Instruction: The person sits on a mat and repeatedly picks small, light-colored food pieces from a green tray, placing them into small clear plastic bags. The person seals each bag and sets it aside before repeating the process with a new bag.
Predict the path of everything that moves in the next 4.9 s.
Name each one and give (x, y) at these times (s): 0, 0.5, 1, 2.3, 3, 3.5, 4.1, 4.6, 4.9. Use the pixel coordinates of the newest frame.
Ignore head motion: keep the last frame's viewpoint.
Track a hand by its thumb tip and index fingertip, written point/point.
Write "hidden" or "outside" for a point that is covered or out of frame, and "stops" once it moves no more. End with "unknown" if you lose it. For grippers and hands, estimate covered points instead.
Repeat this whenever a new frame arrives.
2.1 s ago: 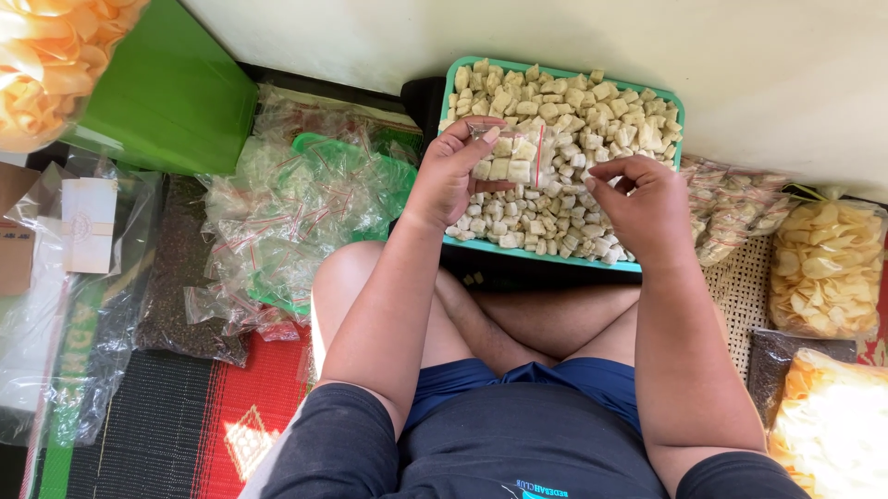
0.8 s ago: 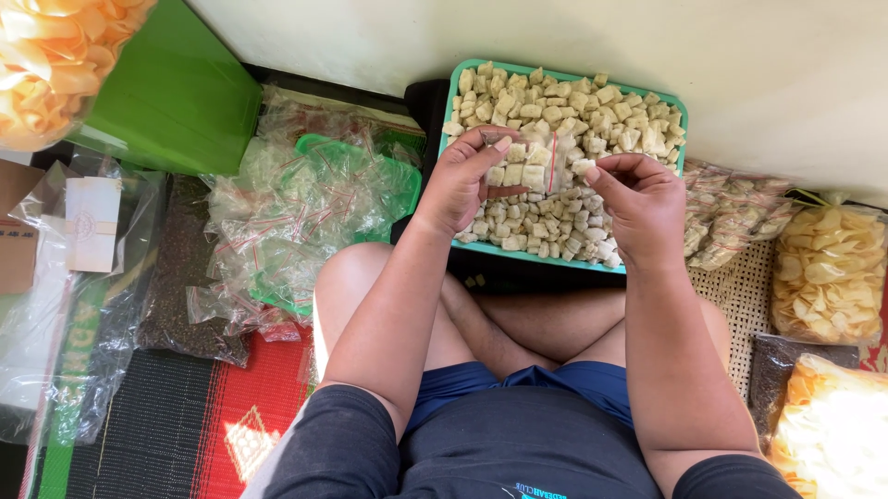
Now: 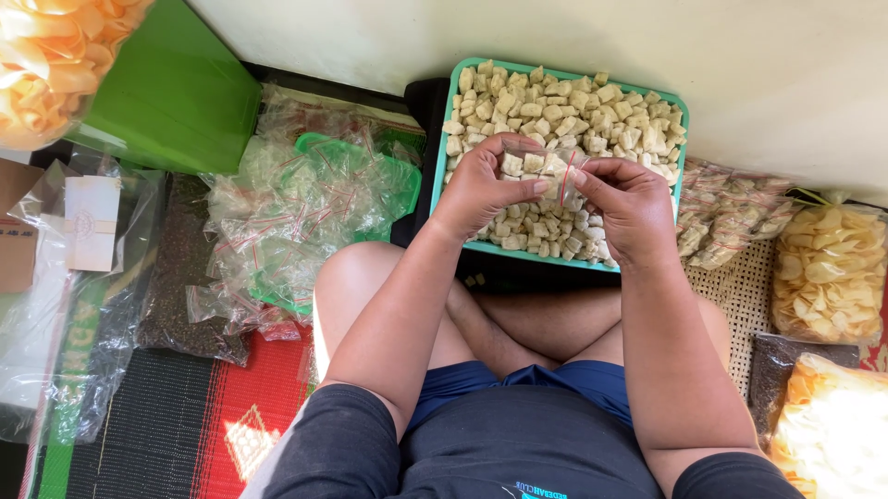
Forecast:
small clear zip bag filled with food pieces: (544, 173) (539, 174) (539, 173) (543, 173) (511, 148) (529, 162) (538, 168) stops
small pale food cube: hidden hidden hidden hidden hidden (578, 164) (546, 161) stops
left hand: (544, 180)/(536, 148) (548, 182)/(533, 148) (554, 187)/(537, 150) (549, 170)/(542, 148) (501, 134)/(501, 125) (514, 144)/(518, 133) (527, 152)/(530, 141) (533, 161)/(534, 148) (544, 168)/(537, 149)
right hand: (572, 175)/(582, 170) (553, 181)/(568, 173) (550, 185)/(556, 175) (581, 170)/(570, 172) (553, 210)/(552, 201) (579, 166)/(585, 161) (572, 171)/(577, 165) (560, 177)/(564, 172) (563, 168)/(563, 175)

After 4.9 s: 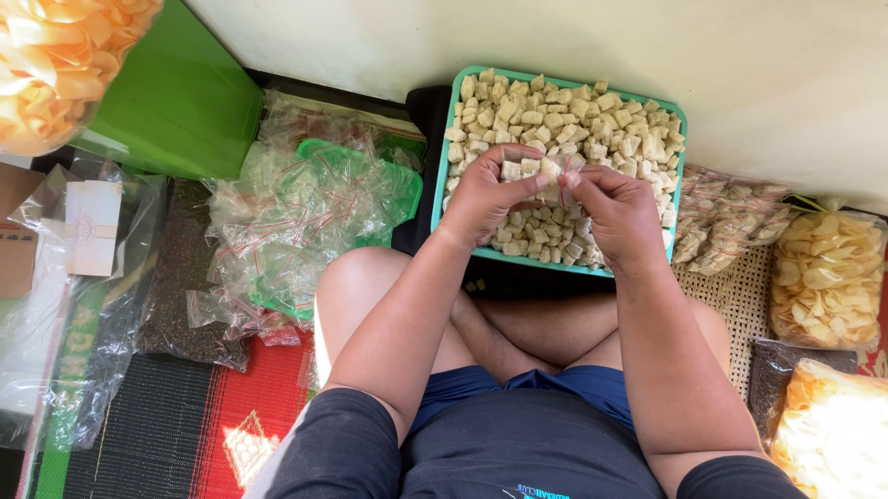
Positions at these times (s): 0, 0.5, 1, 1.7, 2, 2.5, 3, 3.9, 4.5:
small clear zip bag filled with food pieces: (542, 176) (547, 192) (553, 201) (651, 259) (770, 291) (819, 293) (783, 290) (782, 235) hidden
left hand: (547, 174)/(539, 156) (546, 172)/(539, 151) (548, 172)/(546, 171) (643, 228)/(642, 225) (776, 262)/(764, 257) (814, 275)/(810, 271) (775, 279)/(769, 280) (772, 225)/(758, 223) (862, 228)/(857, 216)
right hand: (565, 174)/(565, 182) (567, 190)/(578, 182) (570, 172)/(576, 173) (688, 223)/(690, 232) (816, 268)/(810, 271) (866, 283)/(865, 284) (805, 284)/(801, 284) (808, 233)/(811, 227) (851, 229)/(844, 219)

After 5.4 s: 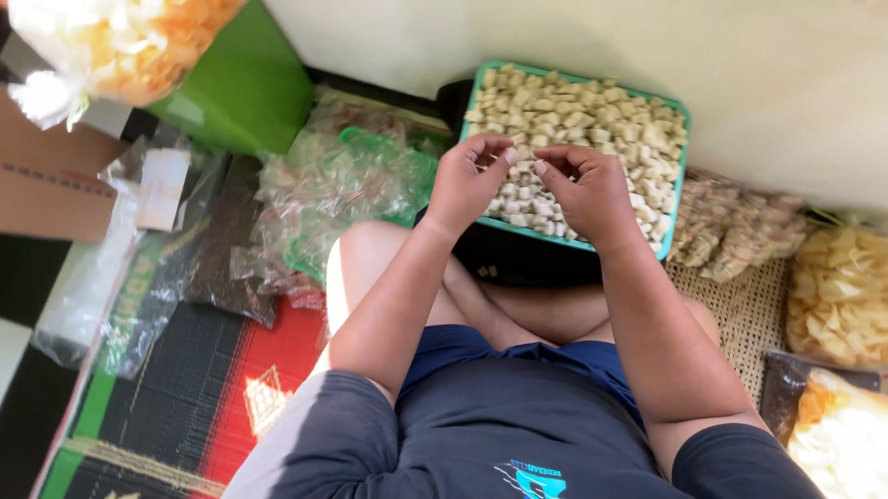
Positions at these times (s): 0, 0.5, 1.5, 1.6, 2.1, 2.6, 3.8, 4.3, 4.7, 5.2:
small clear zip bag with red strip: hidden hidden hidden hidden (417, 143) (576, 158) (566, 172) (559, 178) stops
left hand: (510, 156)/(511, 143) (371, 148)/(376, 152) (357, 162)/(366, 173) (360, 163)/(370, 170) (377, 126)/(408, 114) (592, 160)/(593, 126) (557, 142)/(562, 132) (547, 145)/(555, 138) stops
right hand: (541, 167)/(539, 154) (408, 165)/(399, 162) (389, 194)/(389, 175) (393, 192)/(389, 176) (435, 176)/(427, 161) (588, 196)/(590, 182) (591, 180)/(594, 182) (598, 188)/(603, 193) (590, 185)/(596, 181) (569, 188)/(578, 171)

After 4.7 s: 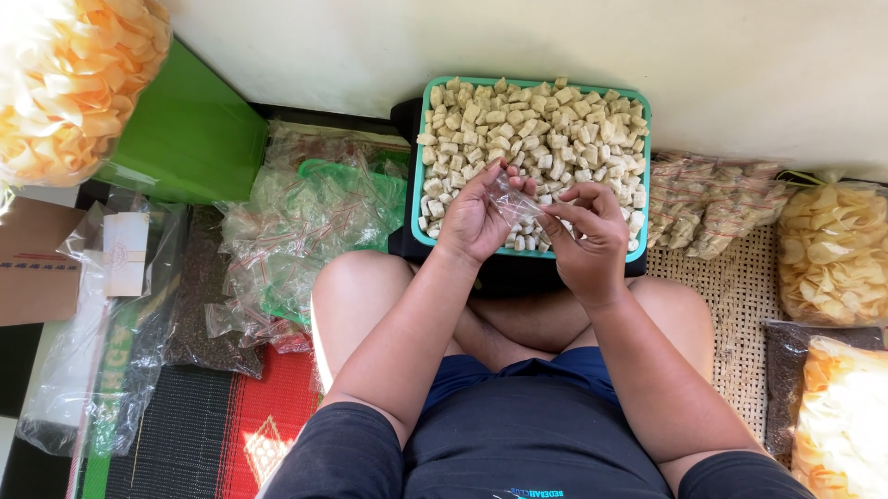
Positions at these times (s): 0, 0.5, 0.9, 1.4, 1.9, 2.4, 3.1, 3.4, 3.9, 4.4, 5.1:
small clear zip bag with red strip: (513, 204) (508, 203) (508, 199) (536, 207) (521, 200) (513, 217) (504, 206) (453, 171) (442, 164) (451, 163) (497, 195)
small pale food cube: hidden hidden hidden hidden hidden hidden hidden hidden hidden (502, 154) (525, 174)
left hand: (499, 167)/(506, 162) (502, 167)/(506, 162) (508, 170)/(497, 153) (566, 245)/(531, 146) (544, 218)/(538, 192) (536, 234)/(534, 206) (522, 215)/(524, 190) (474, 175)/(465, 155) (463, 167)/(453, 147) (470, 168)/(461, 147) (522, 209)/(506, 175)
right hand: (540, 210)/(545, 206) (519, 217)/(523, 202) (520, 227)/(560, 178) (517, 236)/(533, 199) (549, 213)/(539, 208) (544, 236)/(520, 218) (551, 214)/(522, 203) (517, 171)/(522, 152) (495, 158)/(501, 136) (501, 158)/(506, 141) (500, 194)/(504, 180)

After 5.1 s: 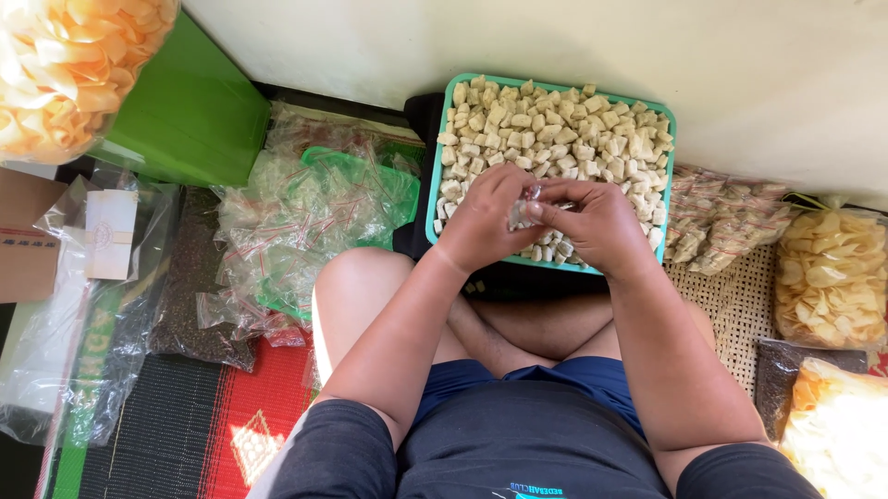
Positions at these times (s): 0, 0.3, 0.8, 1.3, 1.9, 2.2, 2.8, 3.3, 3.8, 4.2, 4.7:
small clear zip bag with red strip: (526, 209) (545, 191) (553, 213) (554, 216) (554, 218) (545, 228) (541, 233) (503, 170) (496, 168) (503, 177) (527, 199)
small pale food cube: (553, 187) (565, 198) (555, 206) hidden hidden hidden (518, 241) (476, 192) (470, 189) (477, 196) (500, 213)
small pale food cube: hidden hidden hidden hidden hidden hidden hidden hidden (530, 236) (546, 216) (569, 196)
left hand: (549, 225)/(537, 189) (518, 193)/(507, 152) (555, 211)/(552, 204) (557, 220)/(556, 211) (552, 225)/(558, 215) (551, 235)/(558, 228) (540, 213)/(546, 225) (476, 156)/(493, 160) (469, 156)/(487, 157) (480, 163)/(497, 162) (508, 183)/(526, 185)
right hand: (530, 209)/(534, 194) (573, 197)/(577, 186) (563, 210)/(568, 197) (560, 224)/(555, 217) (572, 225)/(556, 224) (566, 239)/(543, 241) (562, 245)/(534, 244) (574, 211)/(575, 193) (527, 243)/(530, 226) (550, 218)/(546, 205) (572, 199)/(581, 187)

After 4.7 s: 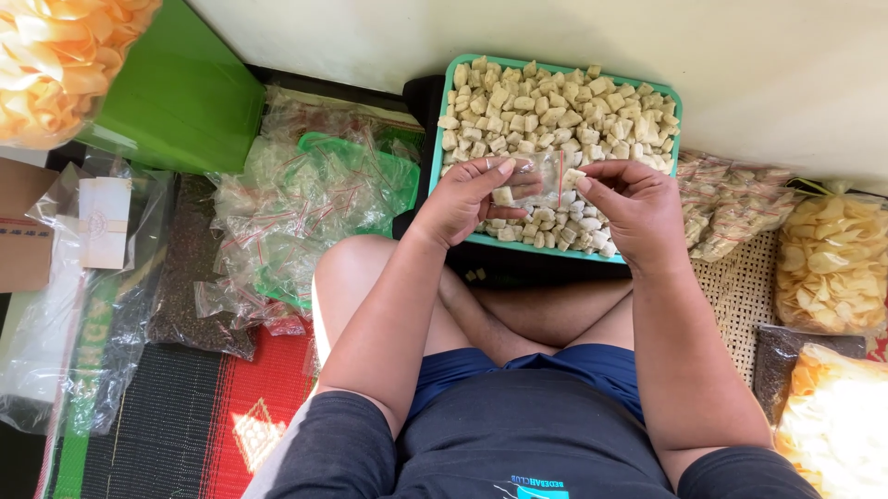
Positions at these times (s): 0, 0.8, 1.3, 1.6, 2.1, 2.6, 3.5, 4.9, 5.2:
small clear zip bag with red strip: (530, 182) (545, 196) (547, 201) (546, 204) (543, 208) (530, 190) (480, 149) (531, 185) (530, 188)
small pale food cube: (502, 197) hidden hidden hidden hidden (508, 208) (462, 173) hidden hidden
small pale food cube: (573, 179) (550, 190) (533, 195) (532, 200) (525, 208) (500, 189) (452, 153) (511, 187) (509, 192)
small pale food cube: hidden hidden hidden hidden hidden hidden (504, 235) (543, 178) (538, 180)
left hand: (511, 166)/(529, 167) (549, 196)/(558, 188) (549, 199)/(552, 193) (551, 204)/(556, 196) (549, 214)/(556, 205) (527, 181)/(539, 176) (467, 142)/(480, 136) (545, 195)/(540, 171) (546, 198)/(543, 177)
right hand: (576, 182)/(585, 170) (554, 195)/(568, 183) (546, 203)/(550, 196) (543, 212)/(551, 204) (545, 210)/(545, 211) (545, 195)/(539, 186) (508, 240)/(507, 229) (549, 182)/(561, 177) (545, 187)/(557, 180)

